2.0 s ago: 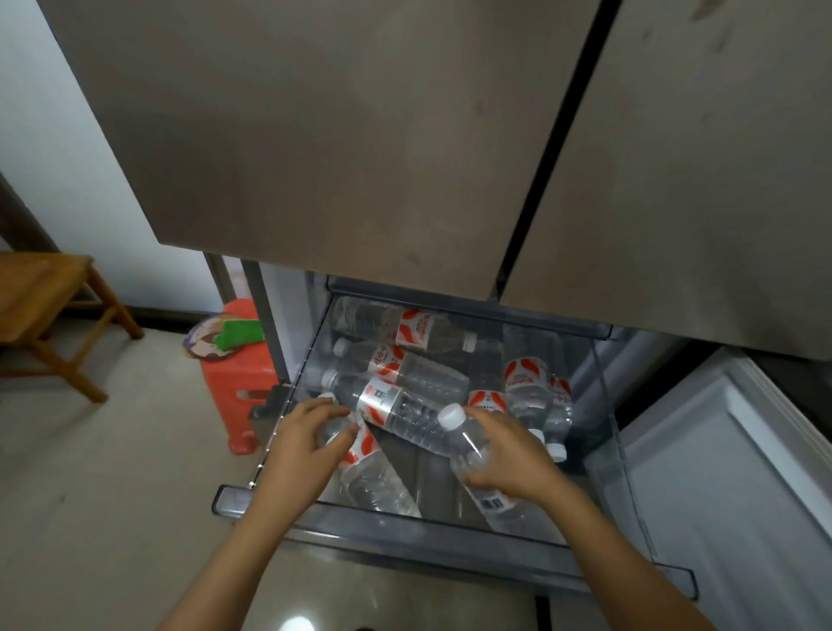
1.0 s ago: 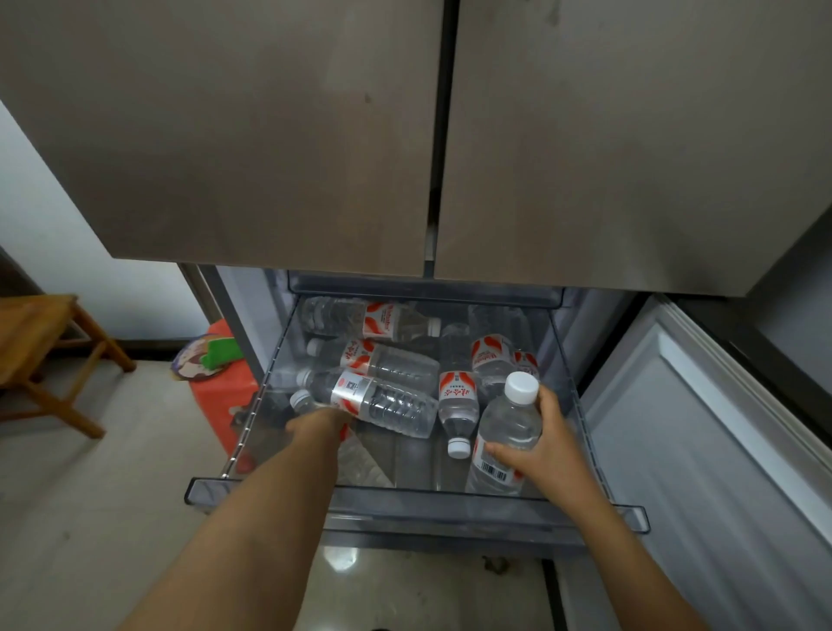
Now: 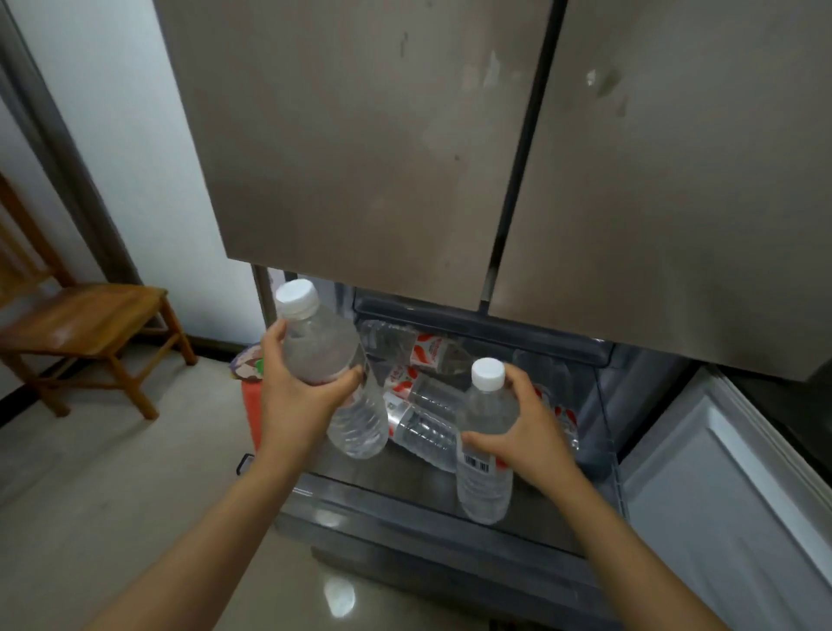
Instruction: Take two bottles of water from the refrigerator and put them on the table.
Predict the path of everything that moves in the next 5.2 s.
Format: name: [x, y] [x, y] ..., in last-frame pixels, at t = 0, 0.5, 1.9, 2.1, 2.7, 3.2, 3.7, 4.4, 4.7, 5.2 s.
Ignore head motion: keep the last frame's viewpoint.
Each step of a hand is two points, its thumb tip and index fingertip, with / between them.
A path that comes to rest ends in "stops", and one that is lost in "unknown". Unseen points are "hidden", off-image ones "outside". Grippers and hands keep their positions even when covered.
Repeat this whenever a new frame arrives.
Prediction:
clear water bottle with red and white label: [334, 373] outside hidden hidden hidden hidden hidden hidden hidden hidden
clear water bottle with red and white label: [486, 442] [199, 379] hidden hidden hidden hidden hidden hidden hidden hidden
left hand: [364, 371]/[298, 312] [17, 450]/outside unknown
right hand: [456, 433]/[481, 359] [181, 378]/[182, 262] unknown

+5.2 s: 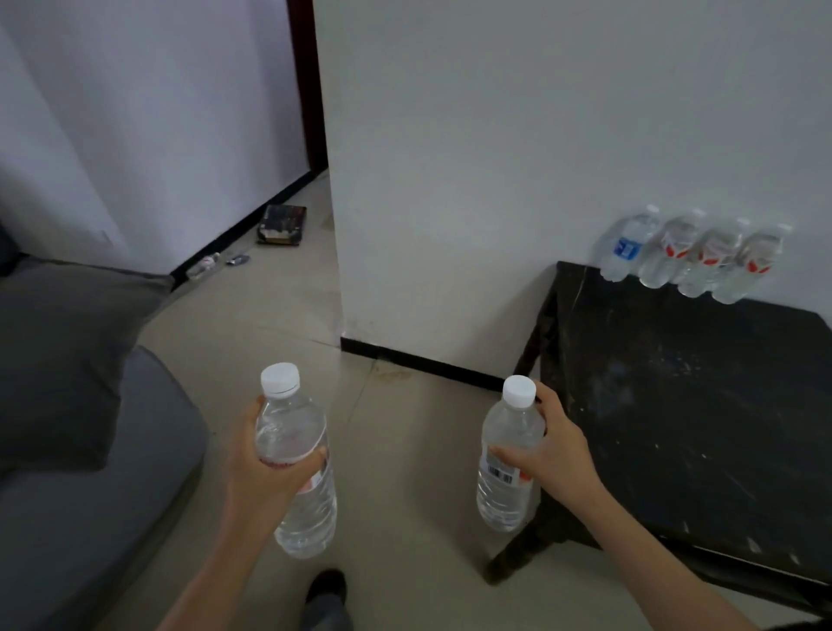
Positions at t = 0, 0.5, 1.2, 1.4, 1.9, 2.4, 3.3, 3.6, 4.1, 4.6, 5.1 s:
clear water bottle with red and white label: [296, 463] [356, 291] [506, 263] [542, 253] [618, 263] [640, 263] [638, 264] [638, 264] [638, 264] [638, 264] hidden
clear water bottle with red and white label: [510, 455] [498, 329] [614, 324] [647, 306] [671, 306] [686, 268] [678, 274] [678, 274] [678, 274] [678, 274] hidden
left hand: [327, 453]/[278, 393] [375, 284]/[351, 239] [521, 264]/[518, 222] [558, 254]/[551, 215] [630, 268]/[633, 235] [650, 267]/[655, 239] [621, 275]/[627, 245] [601, 268]/[608, 259] [617, 257]/[628, 254] [608, 293]/[621, 295] [505, 344]/[515, 349]
right hand: [488, 442]/[519, 380] [481, 313]/[507, 277] [604, 297]/[650, 277] [637, 281]/[683, 263] [665, 282]/[710, 265] [677, 249]/[716, 233] [691, 279]/[733, 269] [680, 305]/[719, 301] [636, 321]/[679, 324] [536, 334]/[562, 346] [347, 355]/[334, 373]

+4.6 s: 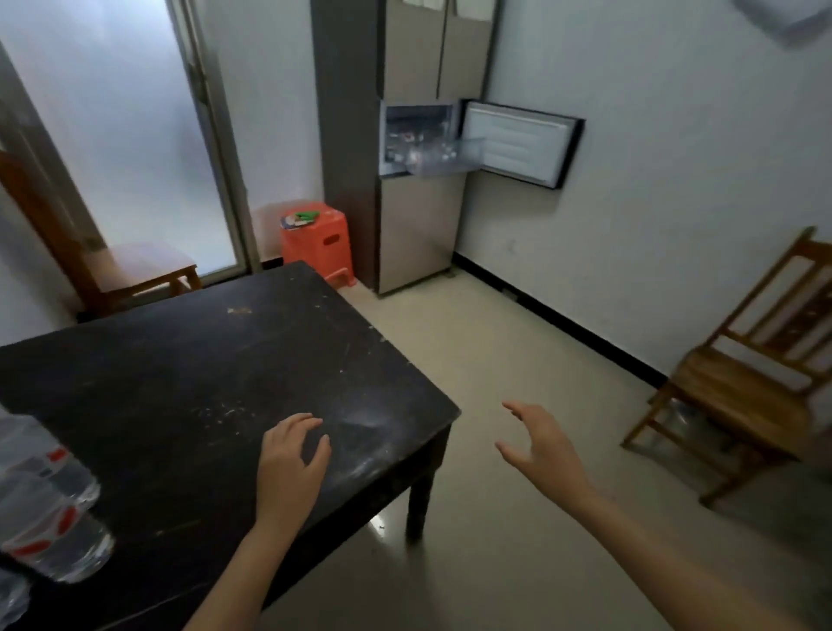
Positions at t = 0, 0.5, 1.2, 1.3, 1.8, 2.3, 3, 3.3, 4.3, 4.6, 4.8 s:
left hand: [321, 442]/[320, 424] [552, 447]/[552, 430] [777, 464]/[780, 447] [782, 442]/[782, 426] [795, 361]/[788, 350] [772, 317]/[765, 308] [699, 282]/[695, 274] [645, 251]/[638, 244] [575, 196]/[571, 189] [545, 189]/[539, 183] [521, 179]/[516, 173]
right hand: [496, 445]/[502, 402] [773, 543]/[791, 503] outside outside outside outside [782, 287]/[774, 272] [720, 256]/[712, 245] [617, 199]/[611, 193] [586, 189]/[579, 182] [559, 176]/[553, 169]

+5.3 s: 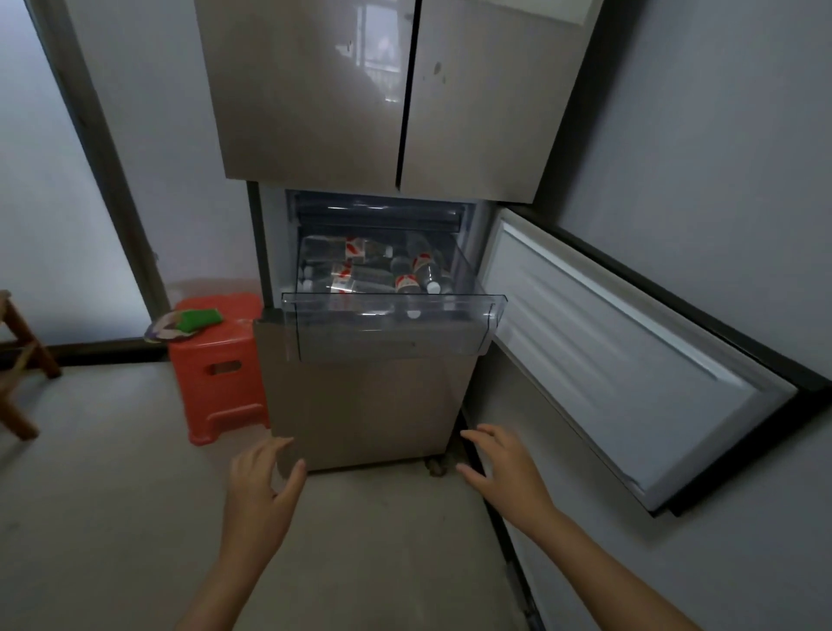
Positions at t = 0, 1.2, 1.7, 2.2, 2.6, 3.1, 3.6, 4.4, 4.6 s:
clear water bottle with red and white label: [406, 281] [406, 281] [406, 293] [408, 288] [414, 272] [412, 287] [413, 291] [392, 269] [384, 250]
clear water bottle with red and white label: [425, 267] [425, 267] [424, 264] [438, 250] [459, 267] [463, 279] [458, 287] [459, 270] [445, 226]
left hand: [300, 469]/[293, 448] [414, 279]/[415, 272] [396, 327]/[403, 323] [407, 318]/[415, 315] [416, 258]/[426, 243] [423, 266]/[423, 241] [425, 294]/[421, 257] [404, 263]/[386, 232] [395, 243]/[376, 207]
right hand: [456, 460]/[459, 424] [442, 280]/[444, 268] [422, 280]/[441, 276] [450, 264]/[459, 256] [467, 250]/[470, 248] [463, 272]/[471, 251] [446, 295]/[461, 273] [446, 281]/[459, 255] [434, 237]/[444, 203]

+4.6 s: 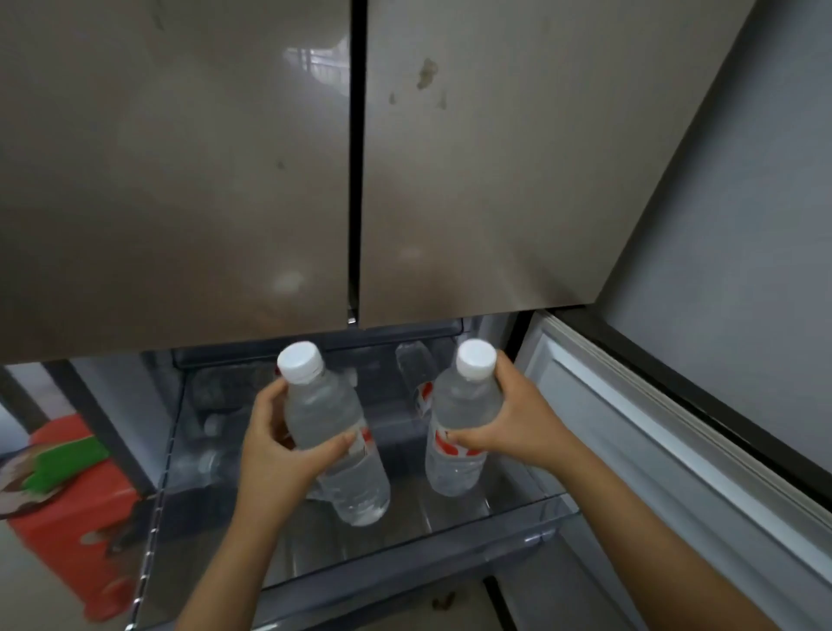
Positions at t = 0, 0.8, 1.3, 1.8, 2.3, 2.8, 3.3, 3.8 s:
clear water bottle with red and white label: [334, 435] outside hidden hidden hidden hidden hidden hidden
clear water bottle with red and white label: [462, 419] [161, 449] outside hidden hidden hidden hidden hidden
left hand: [353, 441]/[304, 380] outside unknown
right hand: [437, 432]/[451, 356] [146, 488]/[82, 339] outside unknown

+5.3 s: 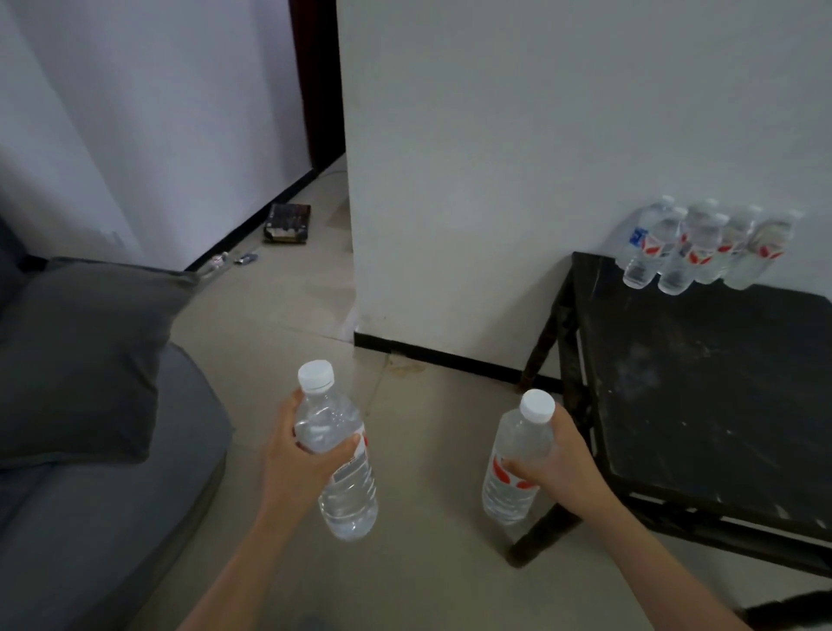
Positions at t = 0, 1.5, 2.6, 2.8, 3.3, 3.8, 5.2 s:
clear water bottle with red and white label: [337, 453] [531, 233] [754, 252] [751, 254] [744, 252] [730, 254] [730, 254]
clear water bottle with red and white label: [519, 458] [639, 280] [796, 294] [797, 282] [770, 269] stops
left hand: [359, 440]/[316, 390] [547, 235]/[538, 201] [763, 260]/[766, 240] [765, 258]/[759, 243] [757, 255]/[747, 239] [790, 227]/[778, 203] [672, 238]/[692, 223]
right hand: [497, 461]/[520, 414] [631, 274]/[645, 248] [787, 280]/[830, 275] [788, 267]/[831, 266] [757, 257]/[794, 253] [792, 257]/outside [706, 293]/[740, 297]

